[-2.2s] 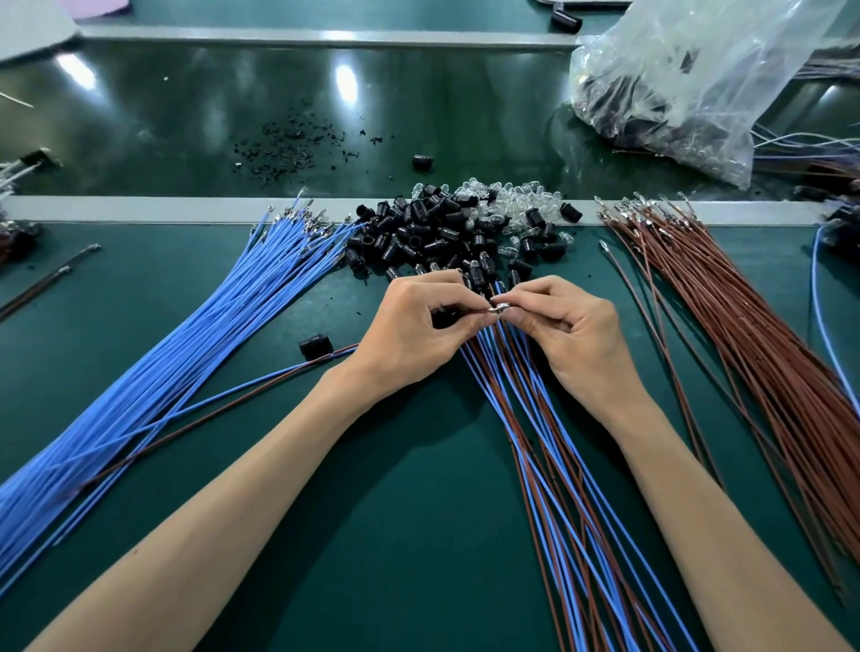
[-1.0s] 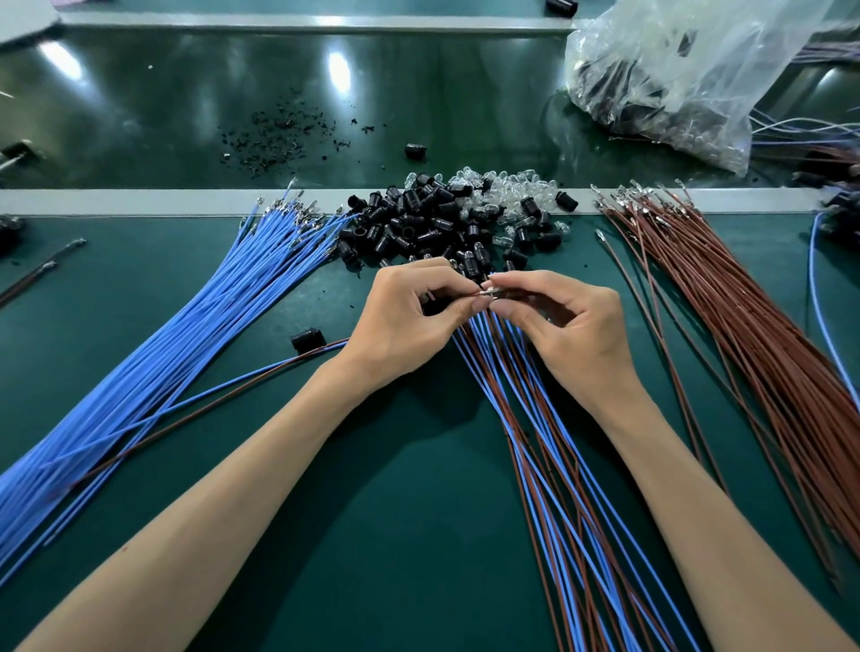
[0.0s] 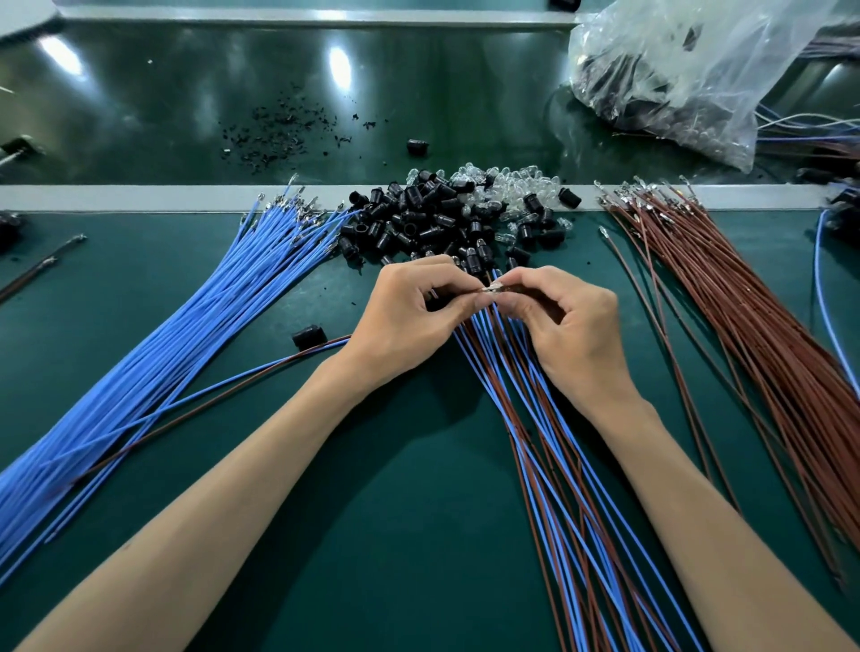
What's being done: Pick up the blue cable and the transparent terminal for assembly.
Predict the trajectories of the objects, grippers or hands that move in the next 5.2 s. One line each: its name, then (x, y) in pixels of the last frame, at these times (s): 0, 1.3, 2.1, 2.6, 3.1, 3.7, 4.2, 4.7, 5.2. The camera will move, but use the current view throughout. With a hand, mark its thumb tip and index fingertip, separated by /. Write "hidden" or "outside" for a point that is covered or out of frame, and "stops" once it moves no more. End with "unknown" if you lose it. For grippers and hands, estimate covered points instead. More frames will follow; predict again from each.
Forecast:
blue and brown cable pair with black socket: (286, 360) (282, 369) (364, 366) (330, 357) (344, 372) (355, 374) (415, 401) (545, 441) hidden
left hand: (487, 293)/(484, 295) (493, 276)/(500, 286) (477, 319)/(474, 324) (463, 313)/(456, 331) (480, 299)/(478, 319) (489, 312)/(476, 339) (512, 325)/(492, 359) (461, 255)/(440, 298) (382, 238)/(369, 232)
right hand: (500, 292)/(496, 278) (510, 281)/(510, 261) (481, 311)/(476, 288) (520, 281)/(516, 277) (504, 294)/(501, 282) (482, 316)/(481, 301) (540, 259)/(544, 243) (549, 269)/(541, 259) (614, 275)/(643, 254)

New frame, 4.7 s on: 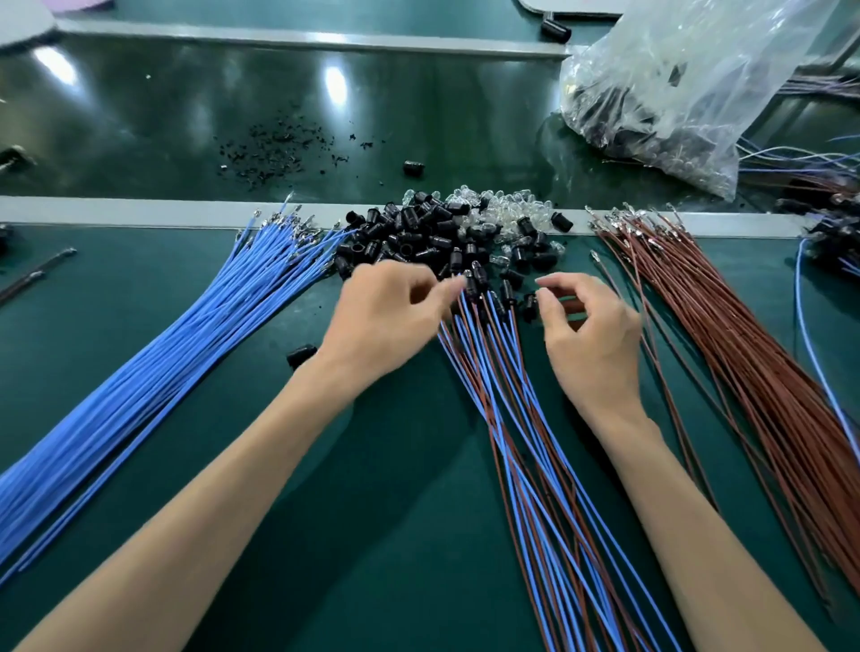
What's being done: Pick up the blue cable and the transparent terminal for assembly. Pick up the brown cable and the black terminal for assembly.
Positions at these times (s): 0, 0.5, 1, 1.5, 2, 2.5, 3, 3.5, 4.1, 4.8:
black terminal socket: hidden hidden hidden hidden (461, 315) (474, 277) (474, 281) (497, 312) (468, 274) (472, 299)
single brown cable: (658, 374) (658, 374) (574, 290) (569, 365) (477, 266) (442, 283) (408, 333) (511, 237) (587, 270) (617, 276)
left hand: (458, 277)/(436, 318) (379, 257)/(366, 251) (351, 266)/(351, 263) (380, 250)/(366, 235) (475, 281)/(488, 315) (476, 243)/(508, 276) (477, 241)/(505, 287) (503, 281)/(523, 324) (461, 269)/(468, 274) (462, 304)/(480, 293)
right hand: (544, 291)/(535, 281) (607, 298)/(634, 278) (584, 294)/(593, 300) (569, 261)/(565, 279) (536, 226)/(537, 217) (504, 266)/(473, 276) (448, 341)/(444, 340) (436, 338)/(449, 349) (537, 271)/(562, 269) (543, 281)/(548, 273)

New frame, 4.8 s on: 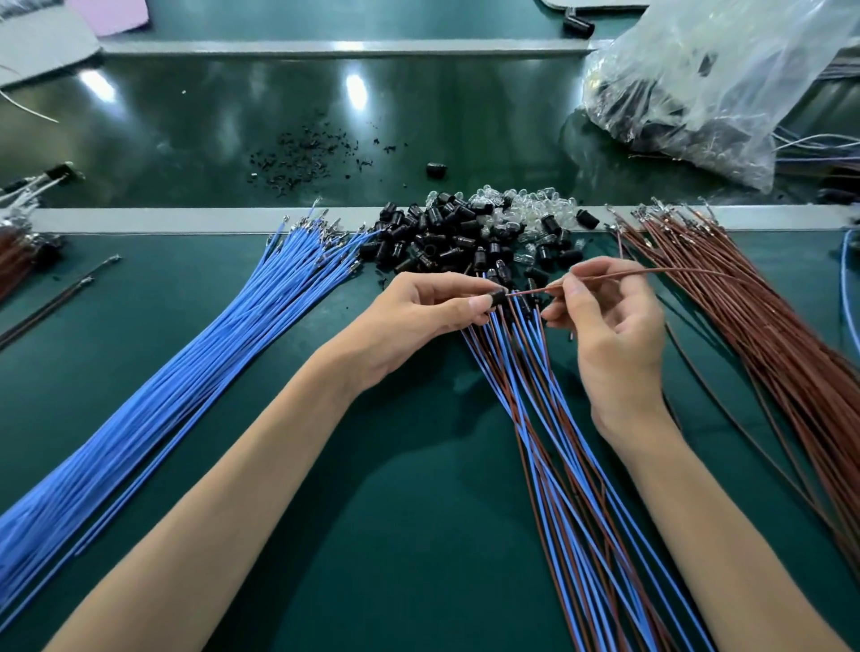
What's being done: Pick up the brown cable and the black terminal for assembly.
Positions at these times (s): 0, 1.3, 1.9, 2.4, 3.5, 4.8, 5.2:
black terminal socket: (496, 297) (507, 328) (508, 312) (498, 309) (456, 310) hidden (432, 232)
single brown cable: (645, 270) (660, 290) (658, 288) (518, 292) (487, 300) (373, 241) (435, 215)
single blue cable: hidden hidden hidden hidden hidden (345, 257) (357, 375)
left hand: (486, 303)/(504, 291) (498, 336)/(508, 323) (503, 323)/(510, 309) (498, 325)/(499, 311) (469, 321)/(464, 310) (320, 248)/(319, 239) (455, 245)/(445, 240)
right hand: (568, 278)/(573, 270) (529, 290)/(516, 306) (572, 272)/(564, 287) (536, 294)/(534, 297) (513, 304)/(518, 322) (503, 326)/(513, 343) (496, 324)/(499, 346)

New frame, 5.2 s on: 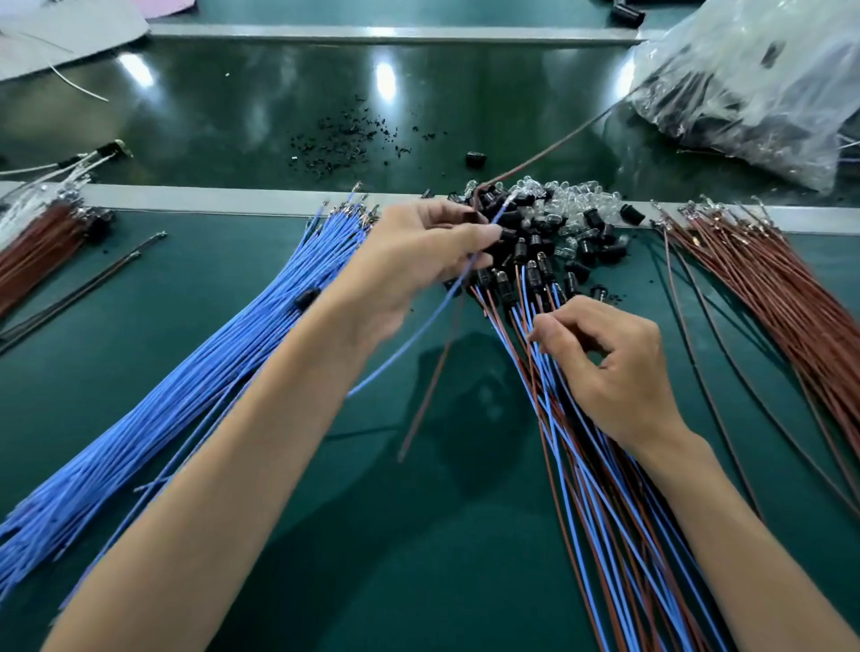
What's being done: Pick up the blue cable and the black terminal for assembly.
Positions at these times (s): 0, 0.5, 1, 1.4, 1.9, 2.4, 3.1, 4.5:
black terminal socket: (473, 219) (534, 254) (538, 283) (524, 324) (521, 307) (512, 313) (514, 301) (510, 300)
single brown cable: (477, 202) (535, 235) (545, 273) (537, 313) (491, 344) (472, 346) (442, 357) (560, 287)
single blue cable: (390, 360) (440, 389) (442, 391) (518, 347) (665, 272) (670, 266) (730, 372) (774, 293)
left hand: (496, 234)/(486, 228) (555, 268)/(556, 260) (558, 301)/(551, 290) (536, 348)/(531, 341) (535, 328)/(531, 320) (526, 331)/(520, 321) (529, 315)/(522, 309) (540, 313)/(550, 294)
right hand: (533, 317)/(534, 340) (529, 322)/(529, 327) (567, 282)/(559, 307) (725, 279)/(705, 285) (662, 258)/(649, 270) (630, 262)/(649, 266) (587, 295)/(609, 285) (618, 267)/(596, 287)

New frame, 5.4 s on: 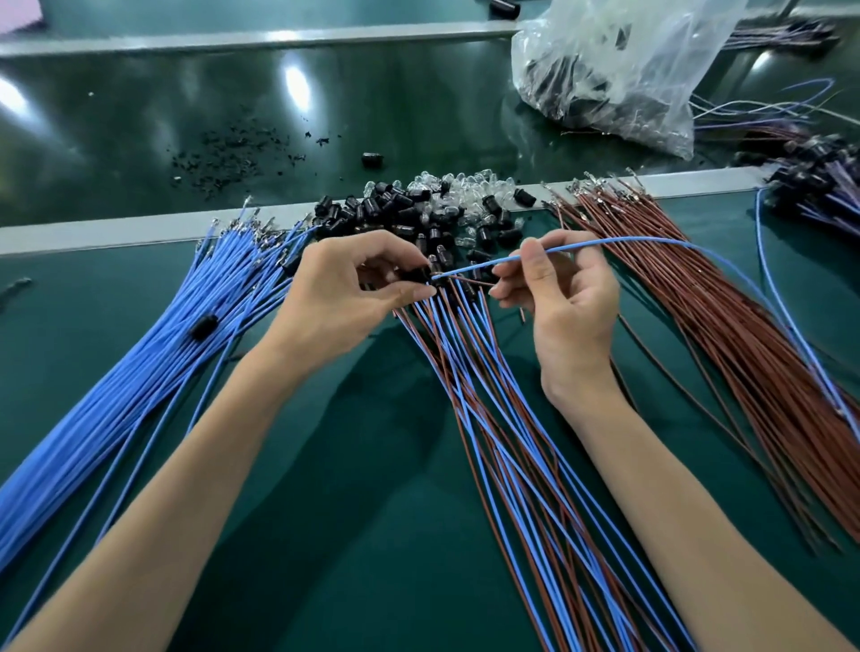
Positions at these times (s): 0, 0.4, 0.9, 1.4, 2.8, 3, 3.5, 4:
black terminal socket: (418, 276) (419, 283) (426, 298) (431, 305) (448, 301) stops
single brown cable: (446, 280) (446, 286) (451, 301) (457, 309) (465, 301) (464, 307) (466, 301) (251, 401)
single blue cable: (658, 241) (661, 249) (656, 254) (656, 260) (672, 249) (668, 257) (667, 256) (658, 292)
left hand: (441, 292)/(430, 266) (437, 298)/(432, 273) (439, 311)/(442, 290) (445, 312)/(448, 297) (443, 306)/(454, 293) (451, 316)/(457, 300) (460, 324)/(450, 296) (462, 319)/(454, 291)
right hand: (524, 239)/(531, 247) (519, 245)/(523, 255) (495, 262)/(502, 265) (494, 264)/(500, 269) (488, 267)/(498, 269) (481, 272)/(491, 274) (488, 265)/(500, 271) (460, 287)/(472, 289)

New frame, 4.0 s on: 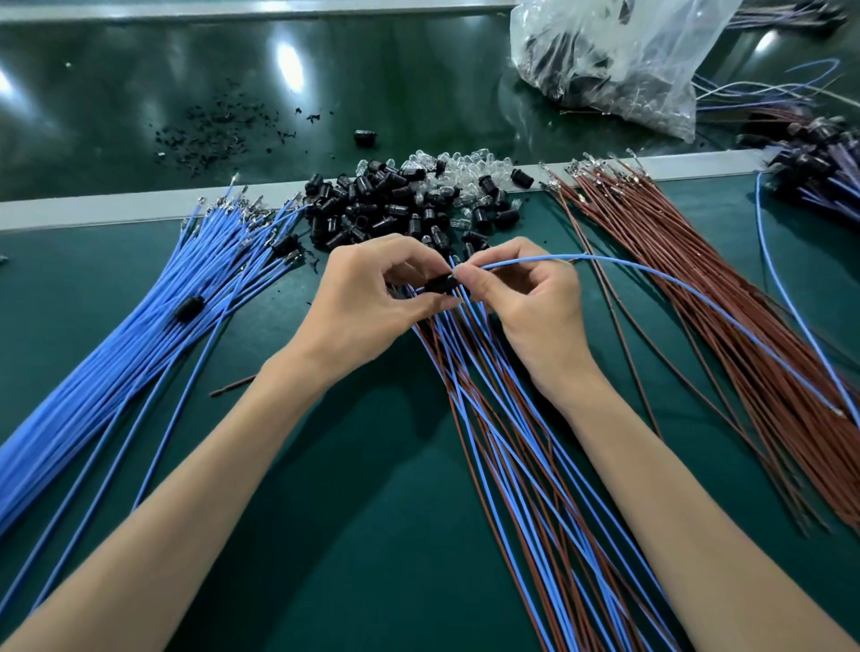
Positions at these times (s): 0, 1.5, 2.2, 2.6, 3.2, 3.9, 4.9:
black terminal socket: (439, 284) (411, 271) (426, 286) (431, 293) (429, 286) (417, 282) (393, 286)
single brown cable: (239, 383) (439, 271) (452, 279) (453, 298) (450, 271) (451, 279) (442, 276)
single blue cable: (658, 273) (450, 260) (449, 275) (448, 284) (451, 275) (451, 275) (423, 275)
left hand: (457, 301)/(449, 272) (425, 285)/(423, 263) (440, 302)/(434, 285) (445, 308)/(446, 289) (445, 303)/(445, 284) (436, 298)/(432, 283) (430, 309)/(419, 286)
right hand: (455, 268)/(467, 269) (500, 232)/(475, 251) (478, 253)/(482, 242) (470, 260)/(474, 248) (474, 252)/(482, 241) (491, 249)/(499, 248) (480, 253)/(507, 238)

